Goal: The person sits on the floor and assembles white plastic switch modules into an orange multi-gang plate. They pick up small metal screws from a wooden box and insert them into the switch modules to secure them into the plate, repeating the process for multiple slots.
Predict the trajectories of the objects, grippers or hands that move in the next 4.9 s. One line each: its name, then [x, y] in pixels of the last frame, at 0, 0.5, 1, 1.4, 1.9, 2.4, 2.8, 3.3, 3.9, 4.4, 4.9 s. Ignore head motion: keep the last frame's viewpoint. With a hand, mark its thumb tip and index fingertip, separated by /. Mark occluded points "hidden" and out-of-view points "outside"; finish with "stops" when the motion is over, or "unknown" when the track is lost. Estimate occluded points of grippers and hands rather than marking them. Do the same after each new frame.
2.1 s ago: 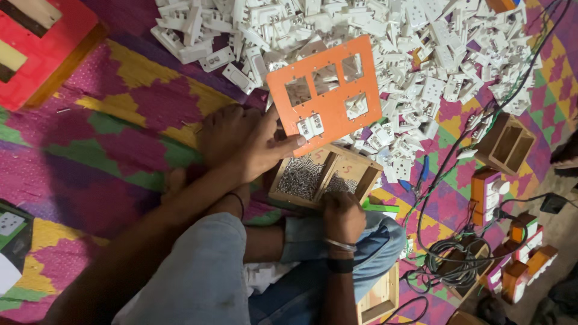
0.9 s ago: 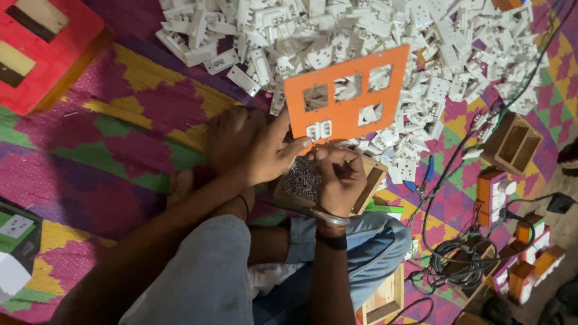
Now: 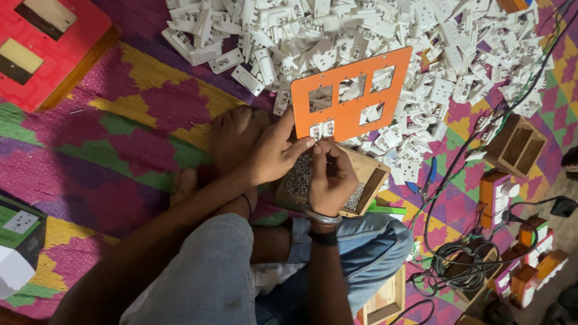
orange multi-gang switch plate: [349, 97] [346, 95] [343, 93] [337, 91] [331, 86] [333, 84] [331, 87] [333, 87] [360, 157] [315, 116] [317, 126]
left hand: [311, 140]/[308, 108] [311, 140]/[306, 102] [310, 139]/[304, 102] [310, 139]/[305, 110] [306, 135]/[298, 107] [306, 135]/[296, 110] [308, 134]/[299, 107] [306, 136]/[296, 99] [309, 154]/[319, 136] [290, 134]/[288, 110] [298, 131]/[305, 101]
right hand: [320, 149]/[322, 145] [319, 150]/[320, 144] [315, 147]/[321, 144] [314, 145]/[322, 144] [298, 167]/[320, 139] [304, 173]/[330, 145] [297, 170]/[308, 152] [303, 170]/[323, 145] [450, 173]/[411, 164] [381, 135]/[372, 138] [354, 50]/[362, 42]

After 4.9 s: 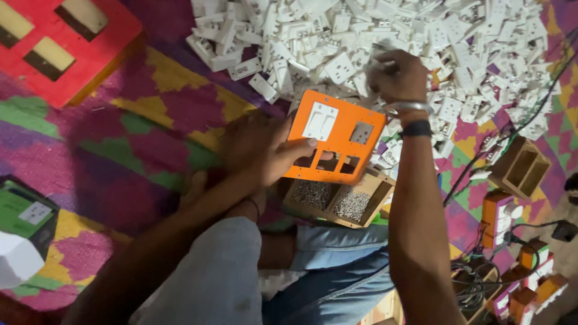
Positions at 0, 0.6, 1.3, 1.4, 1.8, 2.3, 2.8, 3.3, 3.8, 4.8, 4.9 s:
orange multi-gang switch plate: [335, 137] [341, 141] [337, 137] [334, 136] [333, 144] [335, 139] [337, 140] [336, 135] [338, 139] [332, 131] [328, 127]
white rocker switch module: [375, 61] [369, 136] [366, 131] [360, 132] [358, 143] [362, 136] [364, 136] [360, 130] [363, 133] [357, 123] [353, 116]
white rocker switch module: hidden hidden hidden hidden [371, 79] [389, 140] [375, 138] [385, 153] [377, 137] [368, 125] [364, 118]
left hand: [317, 141]/[324, 113] [322, 143]/[316, 121] [312, 129]/[321, 111] [314, 128]/[321, 105] [319, 133]/[326, 112] [313, 130]/[323, 116] [316, 138]/[316, 110] [307, 130]/[312, 110] [311, 141]/[302, 113] [305, 124]/[306, 98] [298, 125]/[303, 102]
right hand: [371, 66]/[379, 59] [350, 148]/[358, 152] [359, 141]/[368, 138] [387, 135]/[395, 129] [357, 83]/[377, 73] [372, 144]/[400, 136] [366, 145]/[382, 142] [385, 148]/[397, 143] [388, 146]/[383, 148] [400, 167]/[402, 165] [370, 178]/[370, 175]

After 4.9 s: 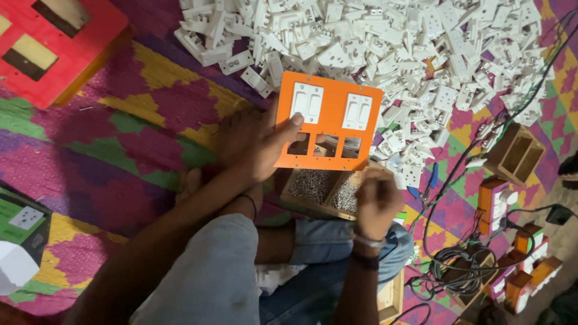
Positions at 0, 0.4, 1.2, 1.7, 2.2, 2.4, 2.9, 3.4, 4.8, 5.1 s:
orange multi-gang switch plate: [327, 122] [333, 126] [336, 132] stops
white rocker switch module: [352, 111] [358, 118] [360, 126] stops
white rocker switch module: [363, 113] [369, 120] [371, 129] stops
small metal screw: hidden hidden [369, 154] [366, 141] hidden hidden hidden hidden hidden hidden
left hand: [296, 120]/[301, 97] [305, 124]/[309, 101] [309, 127]/[312, 103] [309, 127]/[311, 97] [307, 133]/[306, 111] [310, 129]/[312, 109] [308, 131]/[311, 114] [310, 124]/[318, 104] [314, 128]/[319, 108] [311, 119]/[312, 93]
right hand: [369, 173]/[369, 170] [314, 191]/[315, 184] [377, 159]/[376, 153] [370, 145]/[371, 144] [374, 142]/[372, 138] [368, 144]/[369, 135] [376, 142]/[369, 140] [372, 138]/[367, 146] [366, 142]/[363, 145] [371, 144]/[366, 143]

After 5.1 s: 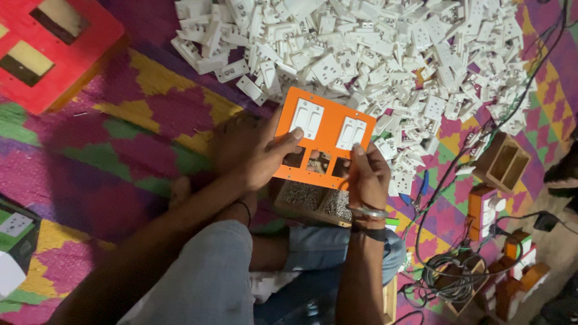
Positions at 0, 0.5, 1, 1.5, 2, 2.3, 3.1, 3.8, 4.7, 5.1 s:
white rocker switch module: [346, 133] [348, 128] [344, 119] [344, 123] [348, 129] [352, 138] [342, 122] [345, 121] [346, 126] [346, 127]
white rocker switch module: [357, 135] [359, 130] [355, 121] [355, 125] [359, 130] [363, 140] [353, 124] [356, 123] [357, 128] [357, 128]
small metal screw: hidden hidden hidden hidden [321, 204] [374, 140] hidden hidden hidden hidden
left hand: [301, 125]/[301, 99] [291, 140]/[286, 117] [297, 124]/[294, 98] [296, 129]/[298, 106] [299, 130]/[300, 104] [306, 137]/[309, 119] [293, 128]/[296, 102] [293, 129]/[289, 103] [298, 131]/[294, 104] [298, 134]/[298, 108]
right hand: [360, 148]/[356, 147] [359, 152]/[366, 146] [298, 191]/[300, 185] [307, 201]/[308, 194] [335, 196]/[332, 187] [384, 140]/[380, 140] [396, 138]/[397, 139] [308, 196]/[309, 196] [350, 149]/[348, 145] [348, 145]/[345, 142]

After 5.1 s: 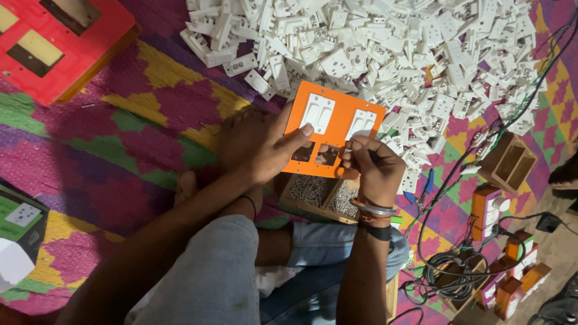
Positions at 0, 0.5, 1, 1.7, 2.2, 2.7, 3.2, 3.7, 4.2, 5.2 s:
white rocker switch module: [367, 126] [367, 126] [366, 129] [366, 131] [367, 132] [367, 133] stops
left hand: [308, 131]/[307, 104] [306, 131]/[307, 104] [306, 131]/[311, 105] [308, 132]/[310, 108] [310, 132]/[312, 107] [311, 136]/[304, 116] [312, 139]/[300, 116] [312, 132]/[312, 113] [314, 139]/[310, 116] [312, 138]/[305, 108]
right hand: [357, 143]/[354, 140] [358, 139]/[356, 139] [358, 139]/[364, 136] [360, 141]/[362, 135] [356, 141]/[363, 135] [355, 143]/[361, 136] [362, 140]/[358, 144] [350, 141]/[353, 148] [356, 139]/[358, 151] [353, 147]/[356, 139]

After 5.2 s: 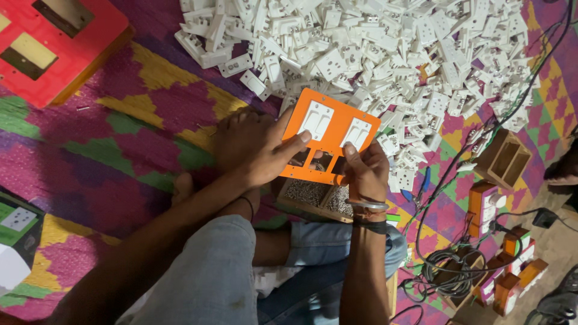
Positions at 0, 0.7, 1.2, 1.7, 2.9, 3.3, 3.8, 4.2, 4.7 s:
orange multi-gang switch plate: [329, 138] [327, 152] [305, 152] [311, 149] [301, 142] [301, 144] [304, 148] stops
white rocker switch module: [350, 133] [350, 149] [330, 149] [338, 148] [327, 133] [328, 138] hidden hidden hidden
white rocker switch module: [361, 136] [360, 154] [342, 153] [347, 152] [337, 135] [338, 139] [339, 146] [334, 149] [332, 151]
small metal screw: hidden hidden hidden hidden hidden [334, 205] [346, 146] [338, 138] hidden
left hand: [308, 138]/[300, 107] [331, 160]/[348, 94] [321, 165]/[330, 121] [319, 157]/[331, 122] [312, 138]/[319, 107] [310, 138]/[326, 110] [320, 141]/[345, 116] [320, 141]/[330, 123] [331, 140]/[332, 122]
right hand: [349, 145]/[352, 138] [367, 160]/[359, 157] [351, 160]/[345, 156] [351, 158]/[345, 152] [306, 191]/[312, 179] [326, 195]/[329, 194] [356, 151]/[351, 145] [343, 140]/[344, 133] [335, 137]/[350, 128]

